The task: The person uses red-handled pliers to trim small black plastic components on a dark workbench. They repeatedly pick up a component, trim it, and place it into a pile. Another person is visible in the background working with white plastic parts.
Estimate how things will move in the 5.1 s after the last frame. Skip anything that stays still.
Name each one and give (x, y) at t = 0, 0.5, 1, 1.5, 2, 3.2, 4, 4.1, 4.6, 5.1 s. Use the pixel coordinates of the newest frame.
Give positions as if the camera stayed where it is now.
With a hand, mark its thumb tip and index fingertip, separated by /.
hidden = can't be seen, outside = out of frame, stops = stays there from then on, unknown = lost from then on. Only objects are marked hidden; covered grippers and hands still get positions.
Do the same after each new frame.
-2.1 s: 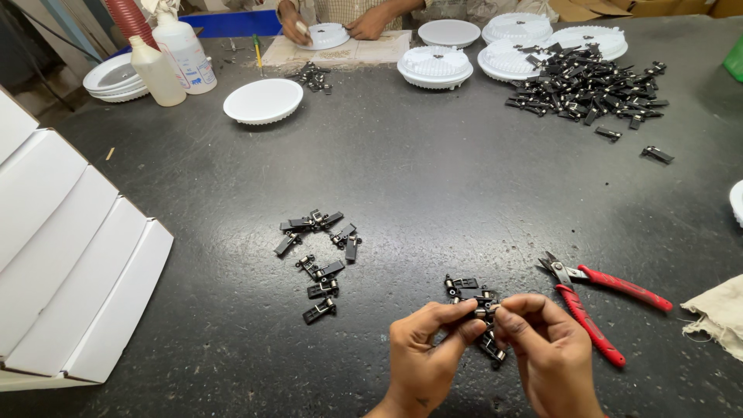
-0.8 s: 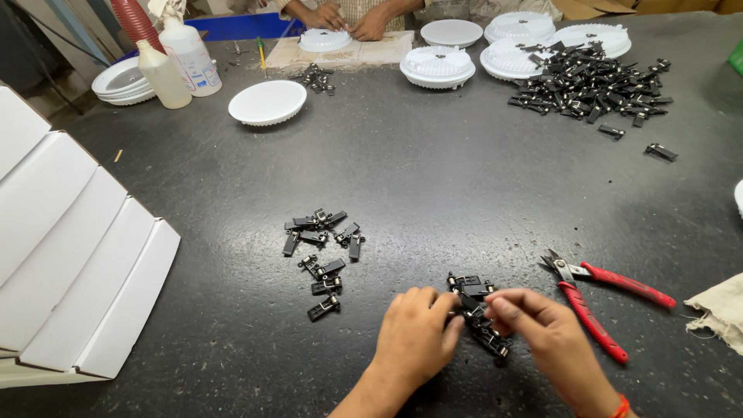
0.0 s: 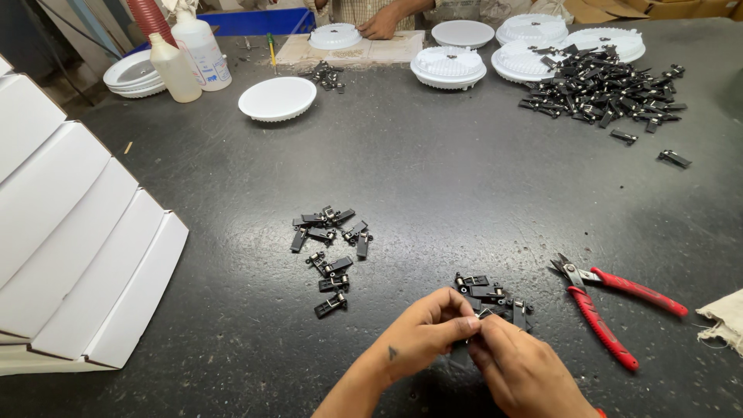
red-handled pliers: (597, 293) (597, 293) (597, 293) (597, 293) (584, 300) (500, 329) (578, 292) stops
black plastic clip with spring: (477, 319) (481, 319) (493, 341) (459, 327) (423, 308) (420, 308) (459, 346) (456, 343) (462, 330) (479, 314)
left hand: (474, 318)/(473, 318) (479, 315)/(481, 324) (442, 283)/(464, 294) (488, 323)/(491, 313) (452, 290)/(459, 276) (458, 300)/(462, 292) (480, 319)/(485, 327) (471, 307)/(478, 307) (455, 293)/(472, 300) (476, 304)/(481, 289)
right hand: (474, 348)/(474, 333) (469, 353)/(473, 342) (512, 328)/(536, 363) (502, 325)/(477, 342) (591, 338)/(577, 271) (485, 344)/(483, 303) (498, 338)/(492, 325) (505, 332)/(502, 323) (470, 355)/(468, 343) (511, 320)/(504, 307)

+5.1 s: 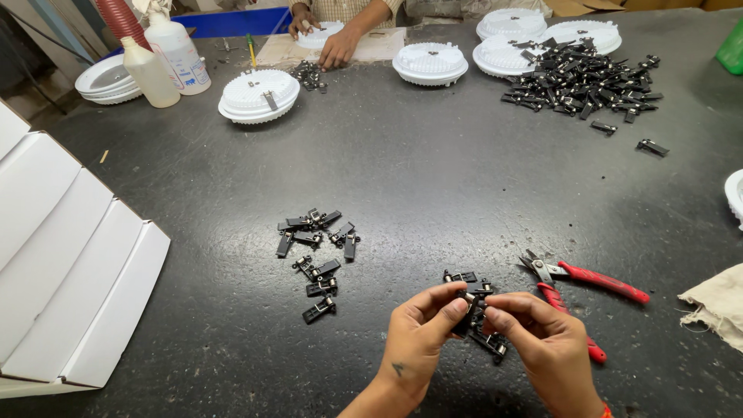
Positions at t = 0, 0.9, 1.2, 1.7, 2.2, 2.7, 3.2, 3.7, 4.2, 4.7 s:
red-handled pliers: (564, 286) (564, 286) (564, 286) (564, 286) (564, 286) (564, 286) (564, 286) (564, 286) (555, 296) (553, 297)
black plastic clip with spring: (466, 311) (369, 239) (298, 257) stops
black plastic clip with spring: (448, 300) (448, 300) (448, 300) (440, 304) (458, 318) (461, 317) (467, 343) (437, 327) (415, 314) (413, 308)
left hand: (461, 302)/(466, 286) (370, 247)/(366, 232) (427, 283)/(425, 269) (453, 314)/(444, 305) (468, 314)/(458, 310) (460, 299)/(460, 310) (382, 247)/(397, 261) (467, 315)/(472, 305) (448, 300)/(452, 289) (446, 297)/(450, 292)
right hand: (498, 316)/(490, 302) (537, 279)/(523, 269) (526, 284)/(510, 279) (487, 311)/(476, 309) (472, 330)/(465, 328) (472, 332)/(468, 349) (482, 332)/(495, 363) (480, 335)/(465, 330) (563, 324)/(582, 272) (540, 333)/(563, 272)

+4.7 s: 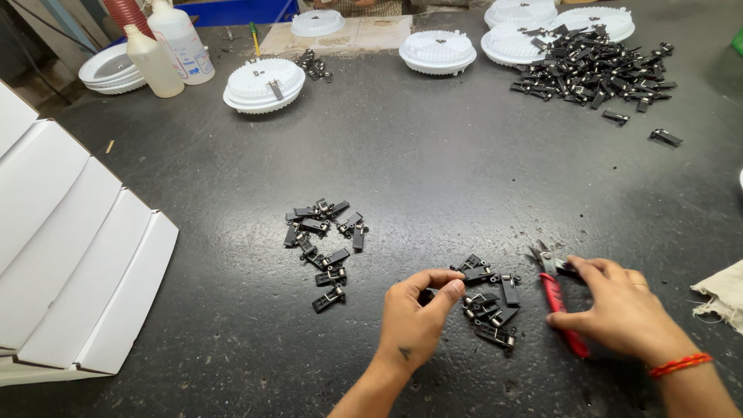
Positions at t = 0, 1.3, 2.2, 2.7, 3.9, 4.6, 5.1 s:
red-handled pliers: (564, 286) (513, 314) (512, 317) (508, 317) (510, 314) (546, 301) (524, 330)
left hand: (459, 285)/(462, 281) (465, 288)/(469, 282) (469, 290)/(470, 286) (466, 288)/(469, 284) (464, 299)/(469, 296) (462, 290)/(471, 283) (462, 287)/(470, 290)
right hand: (550, 321)/(574, 261) (490, 330)/(486, 270) (484, 332)/(486, 276) (482, 330)/(487, 275) (485, 331)/(488, 277) (514, 310)/(506, 273) (512, 347)/(482, 324)

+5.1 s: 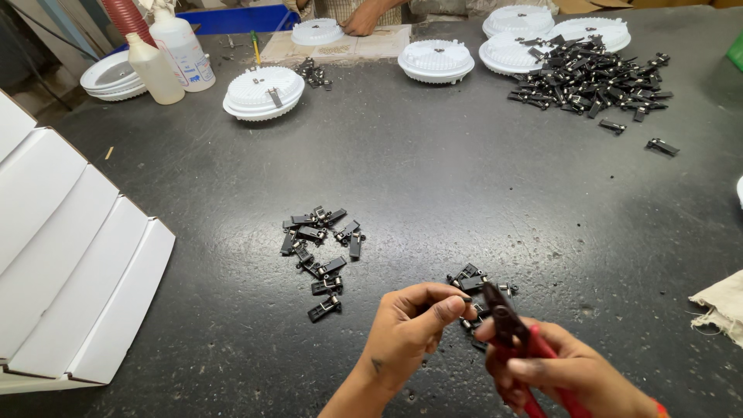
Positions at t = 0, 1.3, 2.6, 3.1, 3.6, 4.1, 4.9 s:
red-handled pliers: (519, 346) (604, 293) stops
black plastic clip with spring: (423, 311) (432, 319) (484, 308) (488, 321) (330, 241) stops
black plastic clip with spring: hidden hidden hidden hidden (467, 274) (448, 305) (442, 304)
left hand: (457, 300)/(465, 303) (433, 290)/(435, 272) (480, 318)/(483, 294) (492, 332)/(495, 308) (433, 270)/(439, 253) (443, 318)/(443, 296) (454, 301)/(454, 286)
right hand: (508, 363)/(478, 337) (474, 335)/(483, 330) (518, 323)/(512, 310) (515, 323)/(509, 315) (547, 278)/(529, 272) (511, 299)/(496, 297) (501, 309)/(496, 300)

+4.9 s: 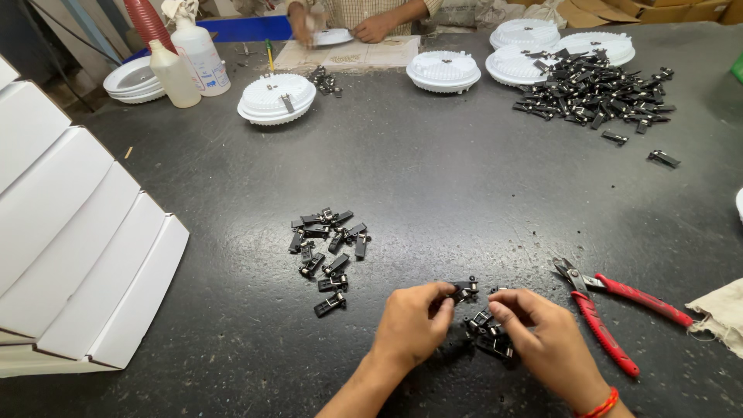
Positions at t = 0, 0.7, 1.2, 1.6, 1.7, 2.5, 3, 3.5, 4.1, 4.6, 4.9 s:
red-handled pliers: (599, 297) (599, 297) (599, 297) (599, 297) (585, 296) (481, 323) (487, 323) (566, 293) stops
black plastic clip with spring: (440, 304) (472, 319) (452, 328) (419, 305) (411, 302) (409, 303) (411, 305) (431, 313) (426, 317) (441, 310) (473, 308)
left hand: (452, 302)/(452, 288) (458, 300)/(471, 292) (479, 323)/(485, 308) (440, 289)/(448, 288) (436, 283)/(441, 272) (441, 294)/(446, 288) (445, 296)/(450, 290) (460, 305)/(466, 308) (418, 284)/(430, 271) (458, 301)/(455, 288) (467, 308)/(471, 291)
right hand: (497, 311)/(493, 302) (475, 338)/(483, 352) (494, 324)/(476, 331) (564, 323)/(603, 261) (574, 333)/(603, 274) (478, 347)/(470, 283) (484, 338)/(476, 300) (519, 303)/(520, 279) (478, 326)/(477, 314) (491, 324)/(483, 311) (500, 320)/(493, 309)

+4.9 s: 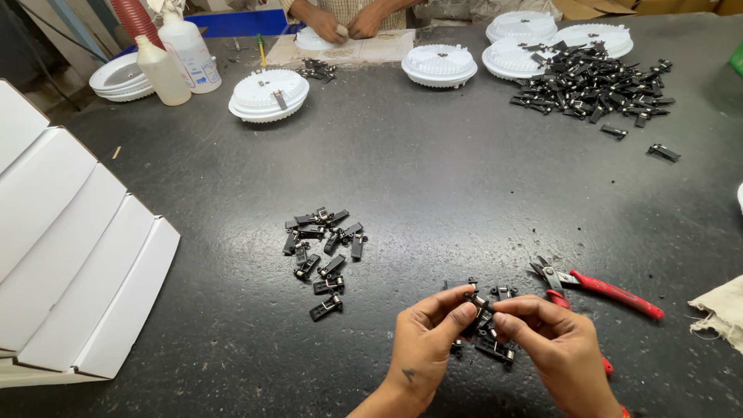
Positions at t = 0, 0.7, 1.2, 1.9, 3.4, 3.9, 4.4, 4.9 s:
red-handled pliers: (574, 294) (574, 294) (574, 294) (574, 294) (543, 289) (494, 325) (496, 327) (598, 339)
black plastic clip with spring: (476, 309) (478, 315) (319, 261) stops
black plastic clip with spring: (452, 346) (452, 346) (452, 346) (468, 324) (416, 307) (416, 307) (417, 308) (368, 280)
left hand: (470, 309)/(474, 291) (478, 322)/(477, 300) (433, 310)/(426, 295) (472, 305)/(472, 301) (453, 296)/(457, 290) (449, 297)/(454, 291) (453, 299)/(456, 295) (403, 259)/(406, 259)
right hand: (503, 320)/(497, 309) (506, 318)/(494, 310) (522, 296)/(508, 287) (474, 330)/(470, 332) (538, 314)/(537, 264) (487, 353)/(476, 286) (486, 343)/(476, 297) (602, 367)/(544, 317)

